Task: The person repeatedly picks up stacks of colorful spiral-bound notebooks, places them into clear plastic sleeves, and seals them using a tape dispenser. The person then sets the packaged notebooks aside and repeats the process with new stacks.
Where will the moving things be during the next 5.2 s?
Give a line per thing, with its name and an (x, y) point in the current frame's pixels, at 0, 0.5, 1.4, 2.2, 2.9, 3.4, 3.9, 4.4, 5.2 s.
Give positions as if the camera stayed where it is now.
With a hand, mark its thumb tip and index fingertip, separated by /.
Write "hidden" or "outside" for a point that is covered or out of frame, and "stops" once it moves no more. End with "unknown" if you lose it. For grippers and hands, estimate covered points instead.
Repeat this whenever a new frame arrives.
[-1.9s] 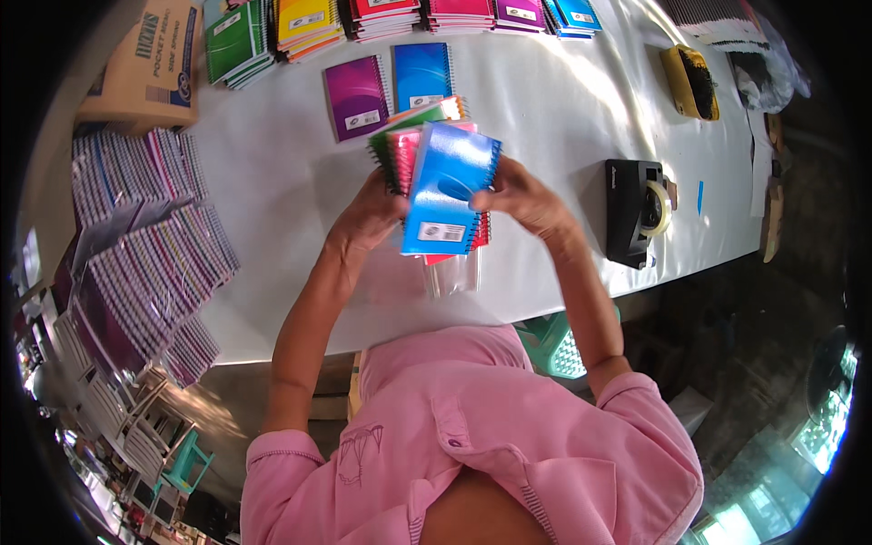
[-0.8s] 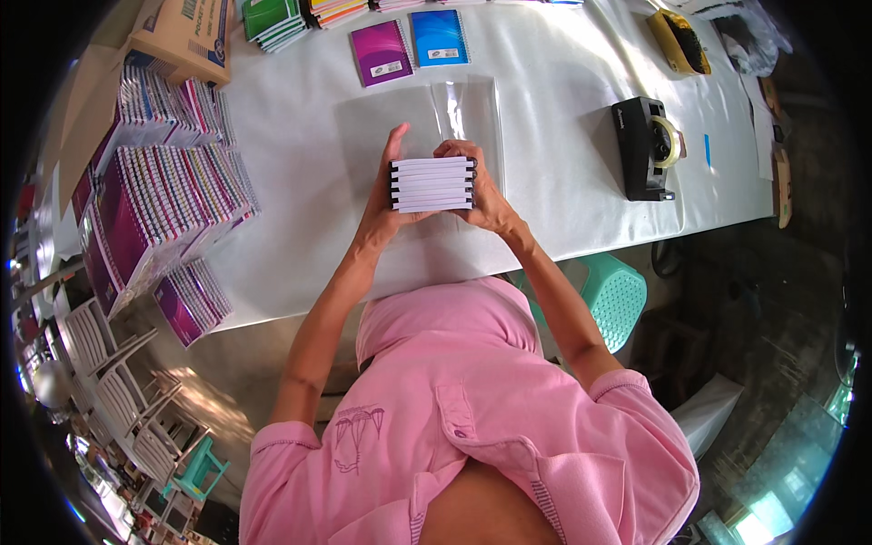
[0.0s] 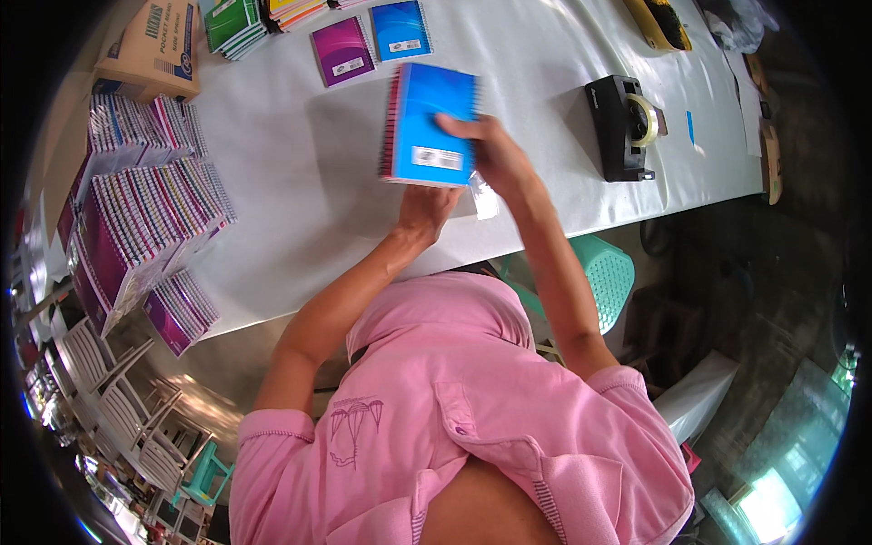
stack of spiral notebooks with blue top cover: (431, 125) (413, 135) stops
clear plastic wrapping sheet: (416, 157) (413, 154) (413, 154) (434, 147) (402, 145) (394, 152) (417, 144) (416, 149) (416, 139)
left hand: (451, 193)/(459, 172) (491, 222)/(504, 203) (394, 153)/(372, 138) (400, 156)/(376, 126) (411, 146)/(380, 122) (348, 202)/(327, 175) (420, 219)/(408, 172) (375, 146)/(347, 140) (400, 132)/(426, 124)
right hand: (440, 120)/(429, 124) (410, 135)/(422, 129) (479, 142)/(496, 125) (522, 163)/(528, 155) (436, 177)/(427, 167) (440, 162)/(422, 158) (407, 165)/(413, 158) (400, 162)/(415, 159) (432, 177)/(415, 165)

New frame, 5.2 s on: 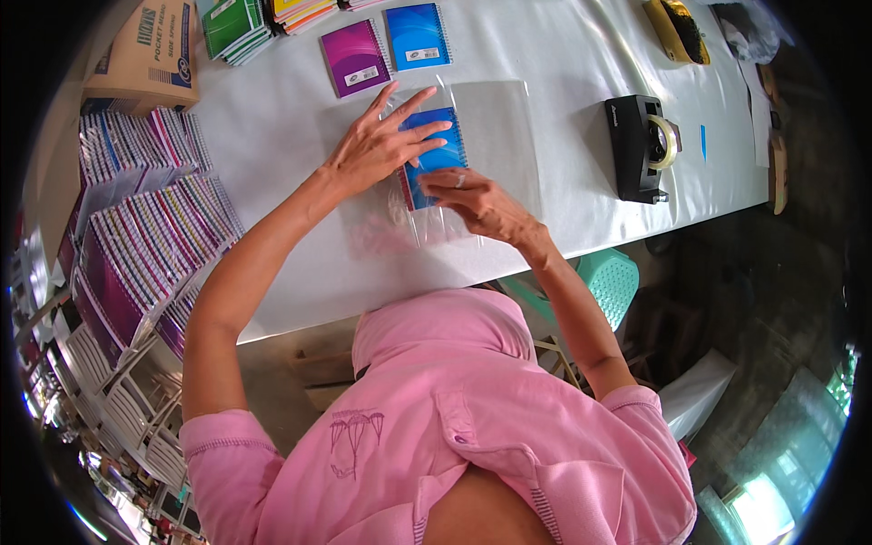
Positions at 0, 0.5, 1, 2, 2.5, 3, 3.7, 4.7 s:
left hand: (412, 152)/(440, 144) (418, 154)/(452, 143) (411, 139)/(451, 79) (405, 142)/(442, 64) (424, 137)/(447, 63) (409, 153)/(383, 136) (413, 199)/(398, 159) (428, 157)/(439, 140)
right hand: (447, 200)/(430, 188) (470, 188)/(441, 178) (555, 168)/(553, 152) (653, 218)/(662, 220) (433, 162)/(441, 147) (433, 165)/(457, 134) (465, 204)/(484, 146) (455, 152)/(449, 138)

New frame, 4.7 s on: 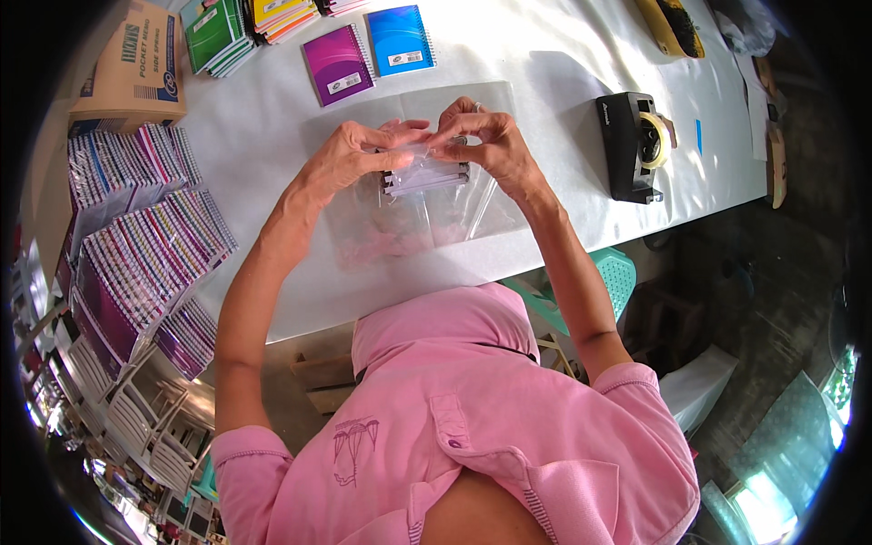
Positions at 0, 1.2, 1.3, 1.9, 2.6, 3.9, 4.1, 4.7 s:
clear plastic wrapping sheet: (424, 163) (435, 176) (433, 175) (433, 176) (436, 176) (440, 172) (420, 165) (412, 177)
left hand: (409, 166)/(421, 147) (376, 195)/(426, 149) (377, 195)/(425, 148) (398, 195)/(431, 154) (444, 221)/(441, 114) (429, 185)/(432, 83) (374, 216)/(331, 115) (380, 160)/(364, 102)
right hand: (436, 159)/(430, 145) (661, 209)/(653, 204) (649, 212)/(650, 212) (436, 199)/(429, 216) (435, 204)/(430, 221) (418, 219)/(383, 190) (431, 198)/(444, 139) (468, 188)/(469, 181)

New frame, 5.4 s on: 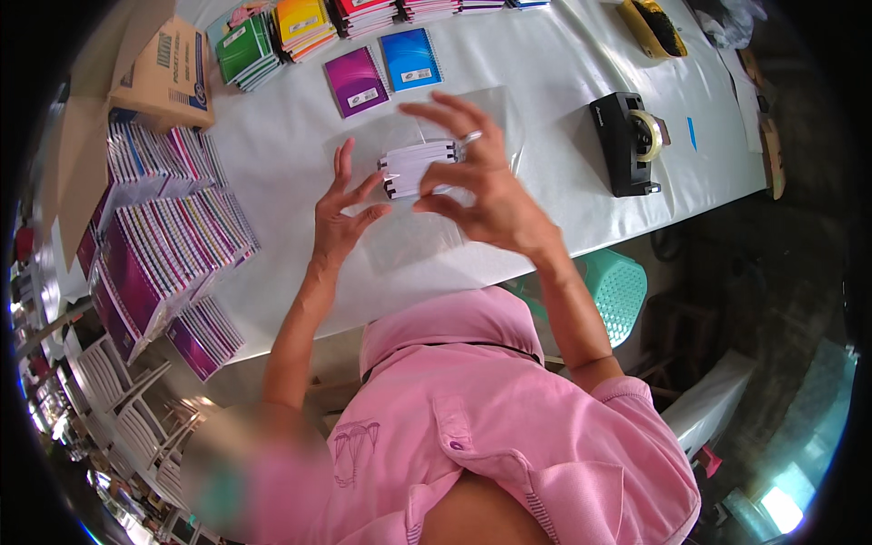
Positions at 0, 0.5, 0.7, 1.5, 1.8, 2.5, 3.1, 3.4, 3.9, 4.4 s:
left hand: (389, 212)/(379, 172) (392, 217)/(387, 178) (396, 209)/(405, 171) (400, 198)/(408, 172) (404, 183)/(410, 163) (400, 189)/(418, 155) (387, 197)/(425, 156) (385, 197)/(425, 154) (392, 195)/(426, 155) (413, 187)/(424, 140)
right hand: (419, 208)/(424, 186) (446, 201)/(453, 173) (471, 201)/(467, 162) (439, 211)/(434, 174) (430, 180)/(437, 166) (441, 169)/(425, 159) (649, 172)/(651, 174) (659, 192)/(651, 191) (512, 188)/(504, 195) (427, 197)/(428, 215)

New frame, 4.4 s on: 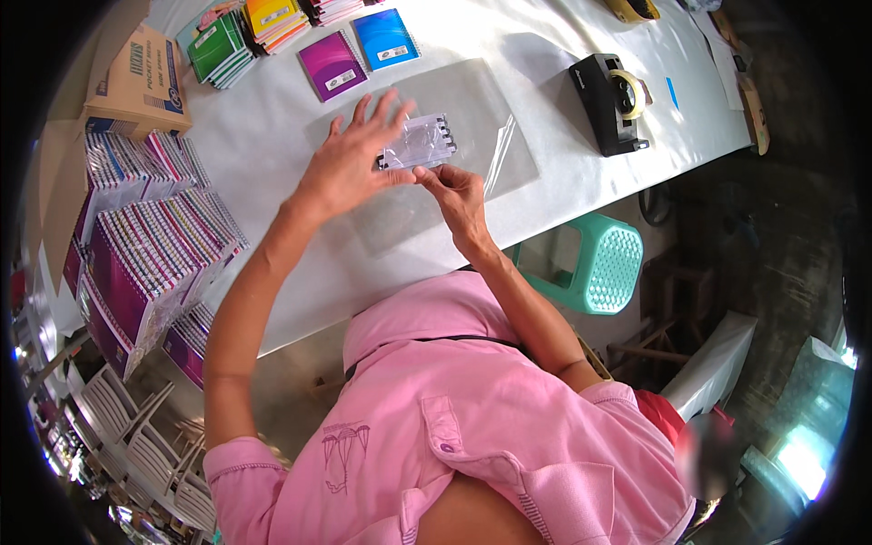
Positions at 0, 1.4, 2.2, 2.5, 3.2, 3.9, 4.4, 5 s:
stack of spiral notebooks with blue top cover: (414, 143) (180, 353) hidden hidden hidden hidden hidden hidden
clear plastic wrapping sheet: (414, 143) (180, 353) hidden hidden hidden hidden hidden hidden
stack of assorted colorful spiral notebooks: hidden hidden outside outside (362, 30) (315, 48) (287, 70) (265, 107)
clear plastic wrapping sheet: hidden (421, 119) (420, 146) (429, 161) stops
left hand: (401, 159)/(408, 112) (434, 180)/(429, 154) (433, 187)/(440, 150) (438, 173)/(443, 132) (352, 29)/(364, 31) (303, 46)/(310, 46) (260, 72)/(283, 69) (223, 133)/(261, 99)
right hand: (416, 168)/(419, 188) (177, 368)/(181, 352) (488, 54)/(489, 38) outside outside outside (289, 21)/(280, 5) (229, 65)/(216, 76)

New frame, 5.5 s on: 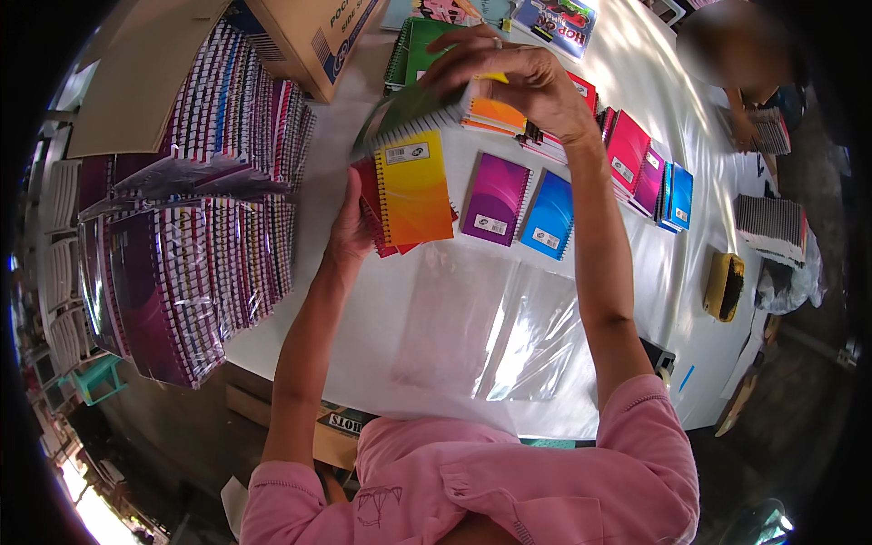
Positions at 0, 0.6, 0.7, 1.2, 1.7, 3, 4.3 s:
stack of assorted colorful spiral notebooks: (409, 191) (420, 183) (424, 190) (453, 190) (509, 210) (573, 228) (467, 377)
left hand: (357, 173)/(392, 159) (369, 176)/(402, 162) (375, 175)/(409, 161) (403, 182)/(433, 170) (462, 185)/(494, 188) (516, 209)/(542, 207) (441, 385)/(431, 288)
right hand: (463, 93)/(435, 95) (472, 99)/(445, 81) (468, 122)/(438, 122) (541, 118)/(531, 105) (575, 146)/(565, 126) (699, 215)/(707, 227) (449, 386)/(491, 324)

